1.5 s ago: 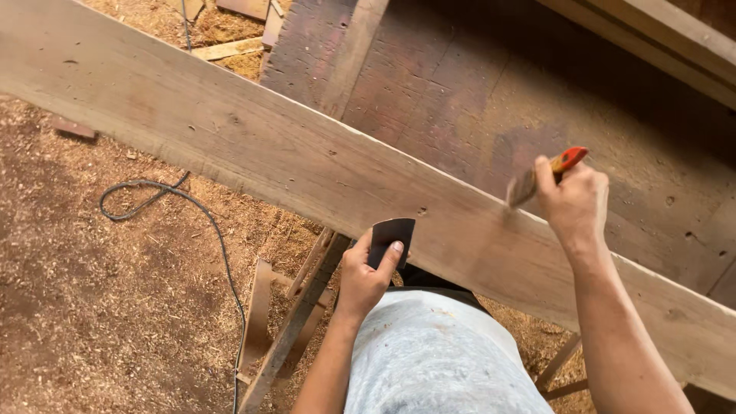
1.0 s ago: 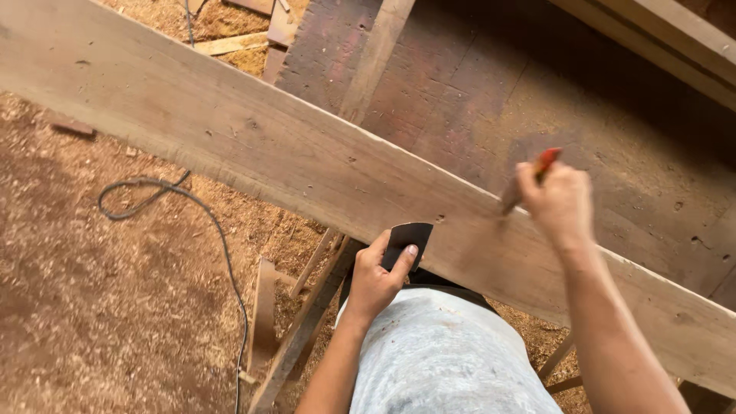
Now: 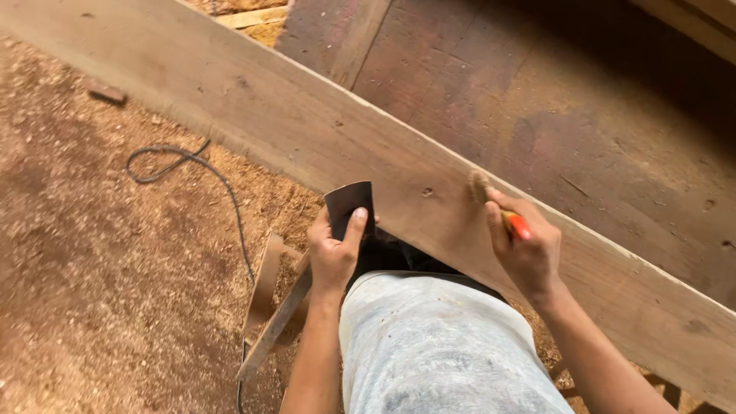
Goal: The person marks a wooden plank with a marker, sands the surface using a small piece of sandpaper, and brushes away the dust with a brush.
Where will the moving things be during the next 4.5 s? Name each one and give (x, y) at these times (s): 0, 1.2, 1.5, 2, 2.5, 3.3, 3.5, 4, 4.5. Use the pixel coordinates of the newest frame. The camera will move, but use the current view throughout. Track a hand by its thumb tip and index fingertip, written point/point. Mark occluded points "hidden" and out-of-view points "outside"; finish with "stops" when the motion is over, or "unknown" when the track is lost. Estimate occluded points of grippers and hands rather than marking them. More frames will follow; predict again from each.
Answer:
paintbrush with orange-tipped yellow handle: (499, 207) (412, 249) (400, 237) (361, 212) (364, 197) (428, 171) (338, 210) (354, 174) (337, 134)
small dark piece of sandpaper: (351, 209) (309, 241) (287, 231) (274, 204) (264, 195) (254, 184) (259, 184) (252, 181) (237, 178)
left hand: (361, 210)/(364, 206) (316, 237)/(320, 231) (292, 230)/(298, 221) (276, 202)/(286, 194) (267, 194)/(275, 188) (259, 185)/(271, 183) (264, 183)/(274, 179) (259, 180)/(268, 176) (243, 178)/(253, 176)
right hand: (471, 216)/(471, 208) (398, 250)/(405, 247) (383, 242)/(391, 240) (353, 221)/(362, 217) (361, 212)/(363, 203) (402, 181)/(405, 166) (350, 211)/(341, 196) (340, 187)/(333, 173) (338, 156)/(323, 137)

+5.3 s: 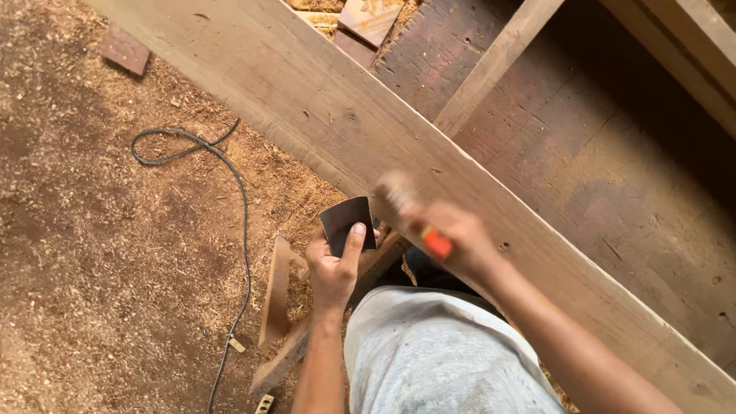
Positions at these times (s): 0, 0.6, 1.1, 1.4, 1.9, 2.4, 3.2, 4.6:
paintbrush with orange-tipped yellow handle: (414, 219) (447, 288) (474, 323) (507, 363) (527, 394) (519, 387) (517, 398) outside
small dark piece of sandpaper: (348, 225) (377, 212) (432, 252) (456, 274) (490, 298) (501, 304) (521, 338) (562, 373)
left hand: (359, 226)/(364, 223) (387, 215)/(389, 211) (444, 261)/(443, 254) (467, 278)/(463, 274) (496, 304)/(494, 294) (505, 311)/(503, 302) (524, 348)/(516, 340) (567, 381)/(556, 369)
right hand: (418, 222)/(412, 207) (452, 312)/(427, 290) (470, 341)/(468, 321) (499, 363)/(493, 350) (524, 390)/(525, 376) (521, 398)/(512, 392) (510, 400)/(526, 391) outside

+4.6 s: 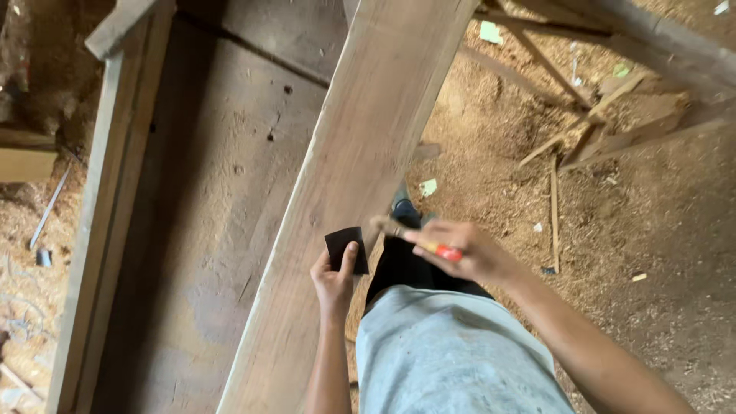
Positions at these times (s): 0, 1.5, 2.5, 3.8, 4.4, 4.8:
paintbrush with orange-tipped yellow handle: (416, 238) (466, 71) outside outside outside outside
small dark piece of sandpaper: (346, 251) (370, 137) (413, 30) (436, 2) outside outside
left hand: (352, 242)/(353, 241) (355, 122)/(363, 140) (399, 12)/(399, 38) outside/(423, 10) outside outside
right hand: (421, 238)/(409, 223) (474, 73)/(462, 59) outside outside outside outside

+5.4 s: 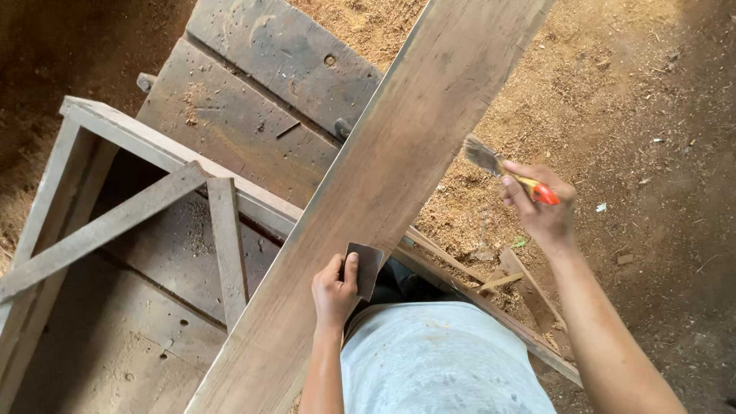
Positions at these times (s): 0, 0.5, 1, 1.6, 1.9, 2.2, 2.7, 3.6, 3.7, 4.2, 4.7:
paintbrush with orange-tipped yellow handle: (511, 174) (469, 193) (471, 141) (539, 115) (528, 118) (534, 119) (617, 22) outside outside outside (647, 19)
small dark piece of sandpaper: (365, 269) (358, 266) (399, 232) (424, 224) (433, 213) (456, 181) (522, 87) (536, 98) (533, 99) (529, 90) (505, 121)
left hand: (354, 255)/(348, 272) (348, 252)/(344, 266) (390, 220)/(381, 234) (415, 206)/(405, 222) (426, 197)/(413, 213) (449, 174)/(442, 180) (517, 81)/(508, 87) (527, 94)/(523, 96) (524, 95)/(519, 98) (520, 86)/(516, 90) (498, 113)/(492, 116)
right hand: (502, 180)/(498, 171) (469, 207)/(461, 194) (474, 159)/(463, 146) (528, 124)/(525, 115) (523, 131)/(515, 121) (526, 126)/(517, 116) (617, 38)/(612, 32) outside outside outside (644, 28)/(639, 24)

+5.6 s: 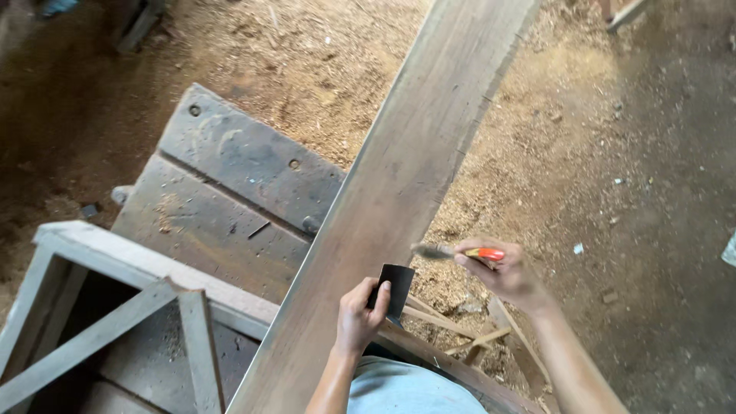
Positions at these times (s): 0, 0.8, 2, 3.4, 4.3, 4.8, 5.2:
paintbrush with orange-tipped yellow handle: (458, 253) (473, 262) (485, 277) (426, 330) (385, 376) outside outside
small dark piece of sandpaper: (393, 290) (394, 318) (381, 334) (335, 397) (317, 411) outside outside
left hand: (388, 283)/(384, 285) (387, 310)/(383, 311) (373, 325)/(372, 333) (335, 385)/(336, 386) (318, 401)/(320, 400) (307, 413)/(310, 413) outside
right hand: (461, 259)/(455, 253) (479, 267)/(472, 262) (479, 284)/(479, 276) (427, 333)/(432, 319) (388, 379)/(393, 363) outside/(376, 400) outside

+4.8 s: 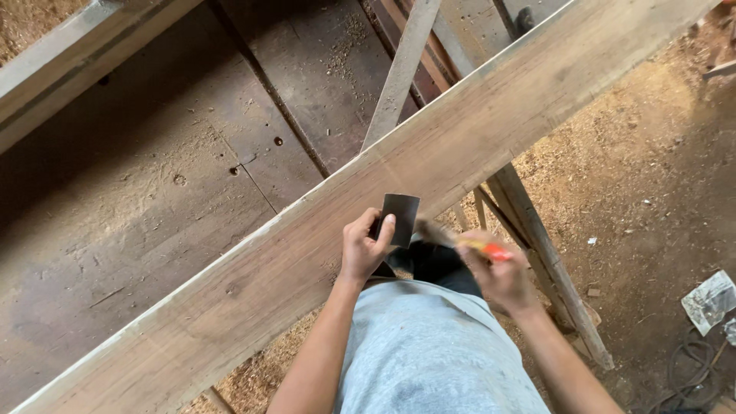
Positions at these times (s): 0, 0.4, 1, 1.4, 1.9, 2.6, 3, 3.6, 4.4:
paintbrush with orange-tipped yellow handle: (462, 243) (430, 274) (518, 244) (485, 260) (263, 201) (210, 151) (220, 153) stops
small dark piece of sandpaper: (398, 220) (359, 263) (378, 292) (362, 292) (194, 233) (155, 187) (170, 192) stops
long wooden plank: (362, 209) (362, 209) (362, 209) (362, 209) (362, 209) (362, 209) (256, 312) (259, 299) (242, 285)
left hand: (392, 217)/(386, 221) (356, 251)/(352, 260) (366, 271)/(361, 276) (354, 272)/(352, 281) (225, 233)/(232, 246) (209, 203)/(182, 194) (232, 292)/(199, 309) (254, 257)/(219, 277) (233, 248)/(196, 271)
right hand: (479, 242)/(476, 232) (449, 266)/(443, 257) (507, 230)/(502, 223) (475, 251)/(472, 240) (289, 204)/(287, 190) (245, 184)/(239, 154) (316, 236)/(343, 208) (328, 208)/(350, 185) (321, 205)/(358, 185)

